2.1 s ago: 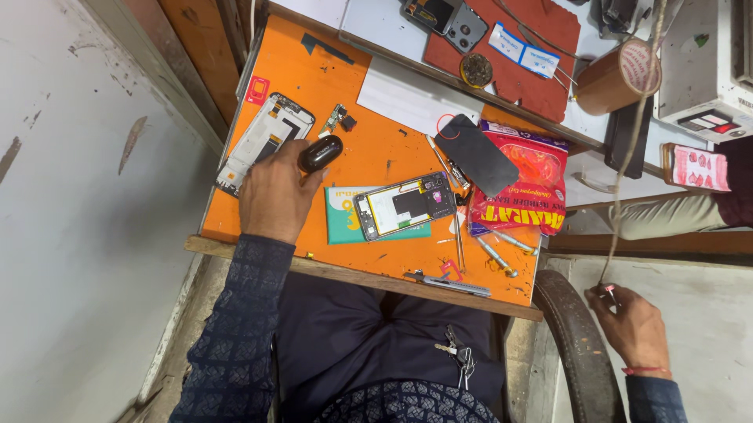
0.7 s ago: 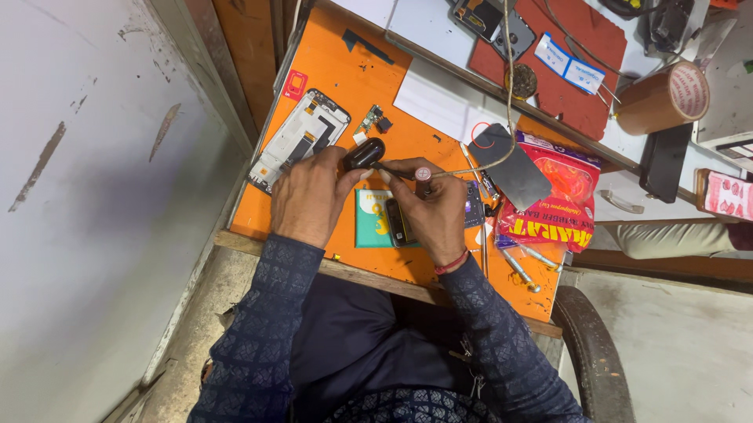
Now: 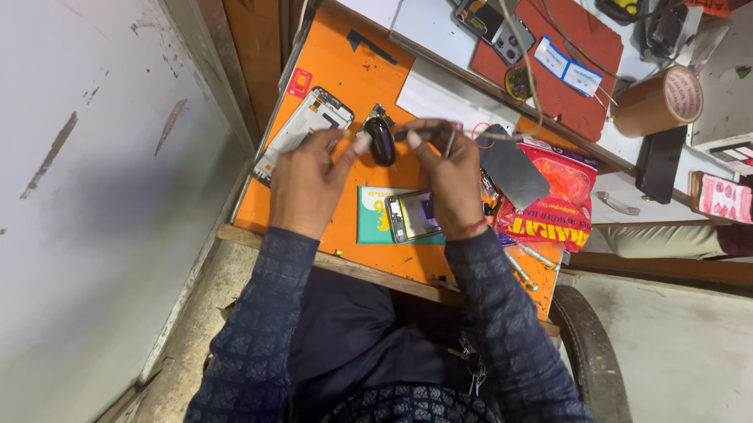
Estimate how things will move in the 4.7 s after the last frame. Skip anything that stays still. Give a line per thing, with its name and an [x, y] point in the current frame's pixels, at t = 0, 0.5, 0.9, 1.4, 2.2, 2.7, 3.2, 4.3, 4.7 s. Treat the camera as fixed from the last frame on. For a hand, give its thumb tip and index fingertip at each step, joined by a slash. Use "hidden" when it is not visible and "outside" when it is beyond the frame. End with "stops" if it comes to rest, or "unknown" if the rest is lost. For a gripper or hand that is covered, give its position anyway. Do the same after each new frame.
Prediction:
black earbuds case: [380, 141] [358, 149] stops
beige charging cable with black plug: [535, 106] [413, 62] [362, 105] stops
gray precision screwdriver with pink cap: [452, 140] [382, 100] [386, 92] [484, 206] [450, 222] [461, 230] [454, 229] [469, 230] [466, 229]
left hand: [357, 147]/[339, 134] [320, 115]/[315, 123] [325, 117]/[323, 124] [384, 152]/[385, 148] [403, 203]/[401, 179] [396, 170]/[404, 180] [400, 169]/[413, 181] [406, 207]/[403, 184] [409, 207]/[403, 187]
right hand: [409, 140]/[409, 132] [359, 108]/[355, 110] [362, 96]/[372, 96] [467, 201]/[470, 190] [432, 226]/[464, 205] [447, 229]/[484, 224] [440, 230]/[474, 225] [457, 228]/[491, 231] [457, 227]/[489, 230]

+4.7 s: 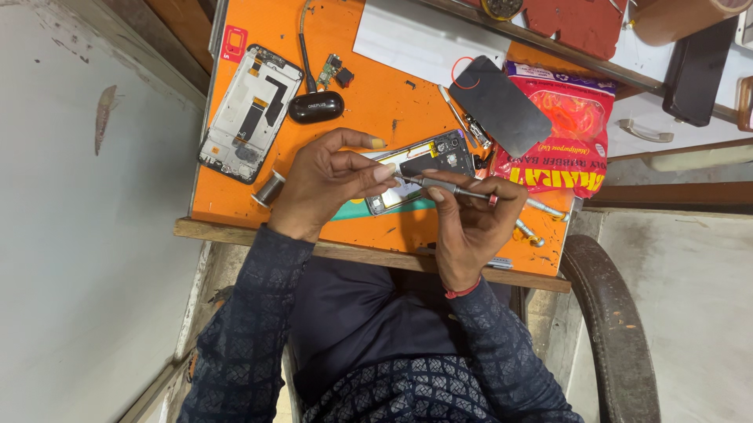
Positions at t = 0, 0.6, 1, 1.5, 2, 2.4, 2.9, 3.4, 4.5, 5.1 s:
gray precision screwdriver with pink cap: [451, 188] [418, 210] [414, 206] [398, 208] [403, 212] [417, 212] [413, 210] [410, 215] [427, 187] [438, 187]
left hand: [384, 170]/[378, 145] [363, 140]/[361, 129] [371, 146]/[363, 131] [372, 193]/[388, 164] [377, 193]/[385, 163] [376, 196]/[383, 166] [378, 196]/[386, 163] [384, 191]/[384, 166] [376, 178]/[379, 154] [380, 198]/[395, 158]
right hand: [440, 186]/[477, 187] [415, 211]/[437, 193] [410, 206]/[427, 186] [408, 209]/[400, 188] [400, 212]/[396, 191] [402, 214]/[392, 191] [404, 210]/[391, 184] [396, 215]/[391, 189] [415, 191]/[447, 159] [428, 190]/[475, 157]

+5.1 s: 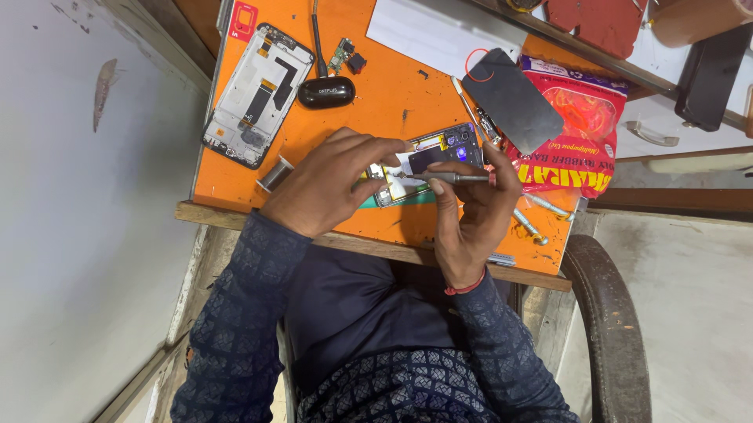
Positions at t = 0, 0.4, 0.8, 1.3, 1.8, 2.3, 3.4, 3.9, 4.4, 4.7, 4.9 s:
gray precision screwdriver with pink cap: [448, 177] [453, 176] [448, 183] [425, 190] [417, 189] [416, 192] [406, 189] [406, 190] [414, 186] [451, 159] [456, 159]
left hand: [387, 188]/[405, 146] [396, 184]/[410, 146] [393, 183]/[404, 141] [370, 162]/[384, 130] [372, 162]/[380, 132] [372, 161]/[379, 133] [366, 160]/[378, 134] [369, 156]/[376, 133] [367, 155]/[376, 133] [387, 162]/[392, 140] [395, 167]/[402, 146]
right hand: [437, 181]/[488, 148] [441, 177]/[493, 145] [435, 188]/[479, 161] [414, 192]/[447, 163] [408, 191]/[433, 164] [410, 194]/[430, 169] [396, 196]/[389, 170] [397, 196]/[391, 172] [401, 189]/[404, 160] [438, 159]/[482, 123] [444, 156]/[490, 125]

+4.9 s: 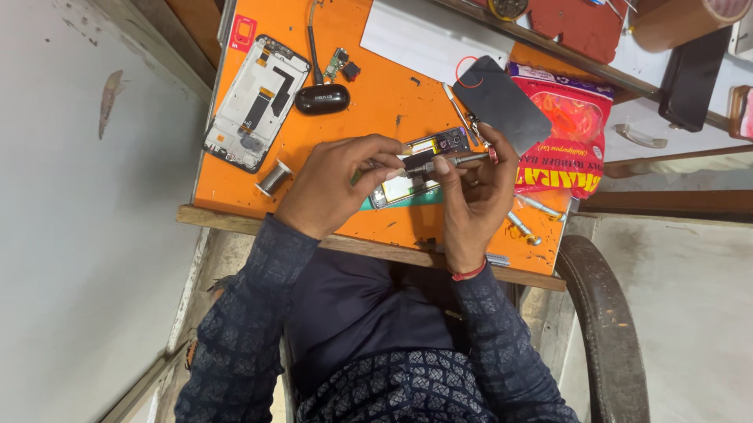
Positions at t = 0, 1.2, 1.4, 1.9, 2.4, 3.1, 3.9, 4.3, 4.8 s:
gray precision screwdriver with pink cap: [452, 162] [469, 165] [469, 165] [471, 164] [471, 167] [470, 170] [436, 192] [419, 186] [416, 183]
left hand: [393, 171]/[400, 151] [402, 162]/[397, 131] [402, 164]/[396, 132] [402, 163]/[396, 130] [403, 165]/[397, 132] [404, 159]/[396, 130] [363, 120]/[363, 108] [347, 112]/[352, 104] [351, 116]/[355, 106]
right hand: [440, 160]/[484, 128] [461, 161]/[506, 135] [462, 161]/[505, 137] [463, 161]/[507, 138] [467, 164]/[505, 147] [469, 166]/[510, 161] [434, 191]/[462, 171] [427, 188]/[437, 162] [421, 187]/[429, 160]

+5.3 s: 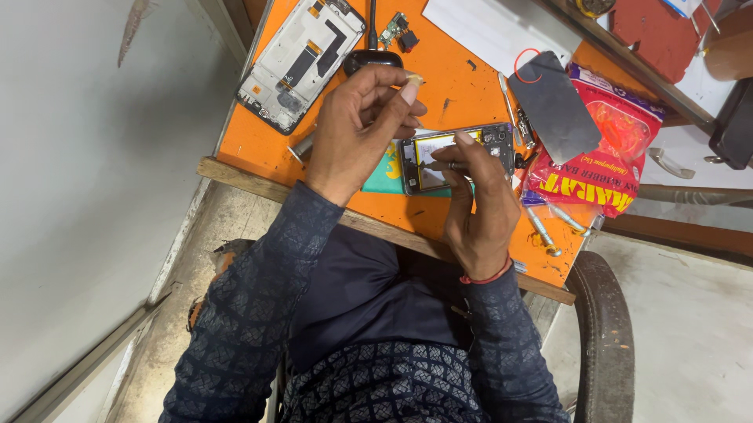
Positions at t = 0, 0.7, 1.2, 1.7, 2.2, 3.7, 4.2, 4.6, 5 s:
gray precision screwdriver with pink cap: [454, 166] [459, 170] [458, 170] [458, 152] [510, 148] [522, 163] [513, 171] [479, 204] [472, 204]
left hand: [411, 94]/[412, 84] [412, 94]/[411, 82] [412, 95]/[412, 83] [423, 112]/[421, 91] [444, 149]/[445, 127] [447, 141]/[435, 112] [428, 110]/[417, 93] [413, 93]/[410, 86] [423, 104]/[415, 93]
right hand: [456, 171]/[461, 132] [441, 163]/[452, 139] [440, 162]/[439, 139] [441, 161]/[479, 112] [496, 145]/[550, 115] [505, 162]/[557, 159] [501, 171]/[554, 163] [464, 205]/[501, 192] [460, 207]/[496, 193]

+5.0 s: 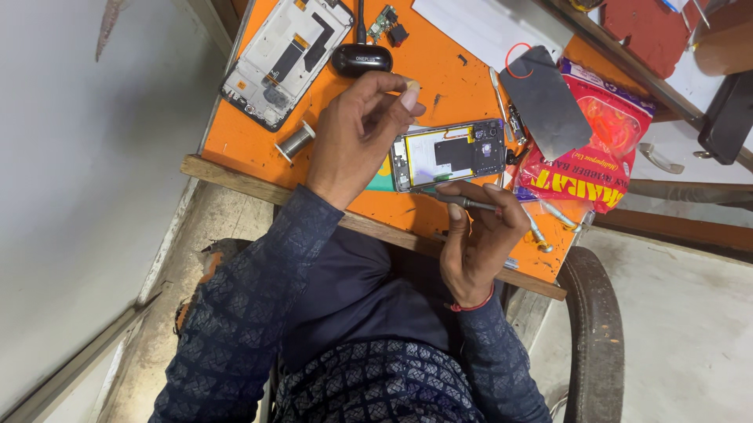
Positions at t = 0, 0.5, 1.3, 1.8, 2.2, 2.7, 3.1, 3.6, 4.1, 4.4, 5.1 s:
gray precision screwdriver with pink cap: [465, 202] [463, 203] [450, 206] [451, 203] [453, 199] [456, 197] [503, 160] [510, 165] [516, 167] [522, 171] [515, 167]
left hand: [414, 101]/[406, 90] [415, 101]/[410, 91] [422, 104]/[417, 97] [428, 110]/[421, 99] [426, 113]/[419, 102] [423, 117]/[418, 103] [437, 140]/[438, 118] [451, 168]/[453, 142] [451, 165]/[452, 137] [443, 143]/[435, 114] [451, 145]/[443, 120]
right hand: [453, 205]/[488, 190] [449, 203]/[482, 191] [445, 205]/[454, 187] [439, 200]/[437, 176] [436, 203]/[436, 173] [426, 189]/[443, 165] [494, 153]/[539, 131] [506, 155]/[540, 149] [514, 160]/[550, 153] [514, 165]/[554, 163] [510, 165]/[547, 174]

